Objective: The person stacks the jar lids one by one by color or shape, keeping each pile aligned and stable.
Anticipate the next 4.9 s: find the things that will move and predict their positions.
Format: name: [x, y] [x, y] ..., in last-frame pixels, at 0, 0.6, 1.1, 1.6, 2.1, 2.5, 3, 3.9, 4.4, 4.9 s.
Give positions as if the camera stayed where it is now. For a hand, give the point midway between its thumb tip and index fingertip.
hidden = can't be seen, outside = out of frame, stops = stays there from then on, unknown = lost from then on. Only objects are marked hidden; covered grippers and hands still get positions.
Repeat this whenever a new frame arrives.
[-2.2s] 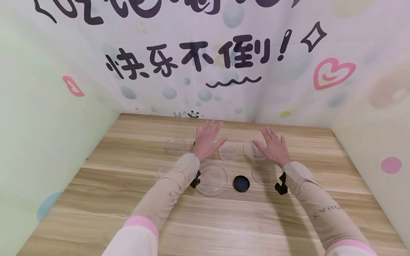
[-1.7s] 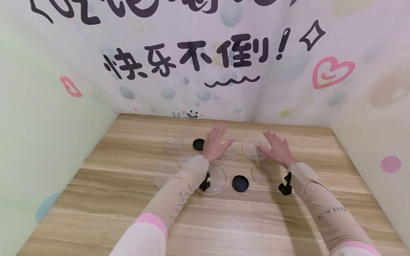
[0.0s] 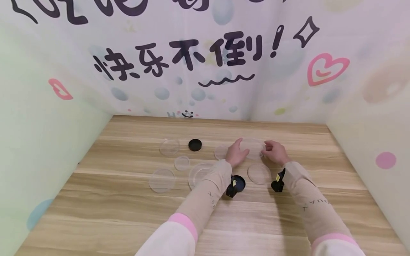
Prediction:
large clear plastic lid: [251, 149] [251, 149] [252, 151] [252, 151] [253, 153] [256, 154] [255, 149] [238, 143] [227, 146] [215, 156]
left hand: [244, 143] [243, 145] [241, 152] [241, 152] [240, 156] [244, 149] [243, 146] [225, 141] [214, 143] [202, 151]
right hand: [262, 147] [263, 150] [263, 150] [263, 151] [265, 151] [267, 149] [267, 145] [251, 141] [240, 145] [228, 152]

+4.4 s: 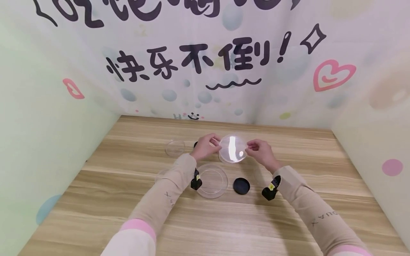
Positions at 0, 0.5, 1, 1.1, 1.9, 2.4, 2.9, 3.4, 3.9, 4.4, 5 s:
large clear plastic lid: [233, 148] [221, 157] [216, 165] [215, 167] [211, 177] [211, 178] [211, 179] [211, 179] stops
left hand: [220, 144] [208, 152] [204, 159] [203, 160] [200, 168] [200, 170] [200, 170] [200, 170] [201, 169] [193, 158] [176, 148]
right hand: [246, 148] [233, 154] [226, 158] [226, 159] [222, 168] [221, 170] [221, 169] [221, 170] [221, 169] [216, 161] [198, 150]

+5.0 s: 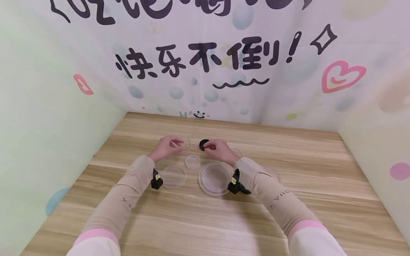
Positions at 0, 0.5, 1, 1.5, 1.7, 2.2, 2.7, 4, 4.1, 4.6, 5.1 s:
medium clear plastic lid: [181, 145] [181, 145] [180, 146] [180, 147] [179, 147] [177, 148] [177, 148] [191, 142] [193, 143] [201, 148] [209, 157]
left hand: [182, 145] [172, 143] [169, 146] [170, 146] [170, 148] [170, 148] [168, 148] [182, 141] [183, 141] [190, 145] [199, 153]
right hand: [204, 149] [194, 144] [189, 145] [187, 149] [186, 149] [186, 148] [185, 147] [201, 139] [203, 139] [209, 143] [216, 152]

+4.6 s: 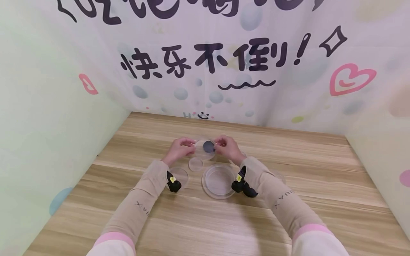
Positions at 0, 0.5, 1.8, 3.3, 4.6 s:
medium clear plastic lid: [205, 149] [213, 159] [221, 177] stops
left hand: [194, 146] [204, 155] [212, 170] [213, 169] [202, 159]
right hand: [214, 145] [220, 153] [229, 169] [228, 169] [221, 166]

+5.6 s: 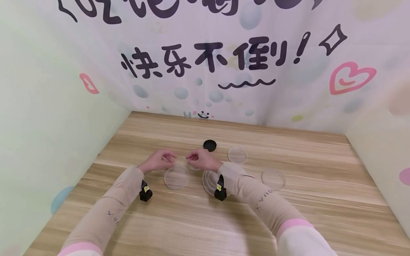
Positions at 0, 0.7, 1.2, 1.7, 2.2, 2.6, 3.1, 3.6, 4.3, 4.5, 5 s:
medium clear plastic lid: [177, 177] [177, 177] [173, 176] [170, 174] [166, 173] [166, 174] [167, 173] [174, 164] [194, 156] [201, 158] [213, 162]
left hand: [175, 161] [169, 168] [166, 168] [162, 167] [159, 166] [159, 166] [159, 165] [166, 157] [185, 149] [192, 149] [205, 153]
right hand: [188, 161] [179, 162] [177, 164] [176, 165] [174, 165] [175, 166] [175, 164] [182, 156] [202, 147] [209, 149] [221, 154]

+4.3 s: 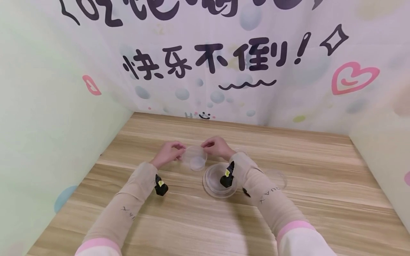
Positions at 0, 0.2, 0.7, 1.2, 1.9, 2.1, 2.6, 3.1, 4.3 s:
medium clear plastic lid: [194, 157] [201, 158] [214, 163] [221, 171] [222, 176] stops
left hand: [185, 149] [193, 150] [205, 154] [212, 161] [214, 166] [214, 167] [214, 167] [213, 161] [236, 158]
right hand: [202, 148] [209, 150] [221, 155] [229, 162] [230, 168] [231, 168] [230, 169] [233, 166] [263, 158]

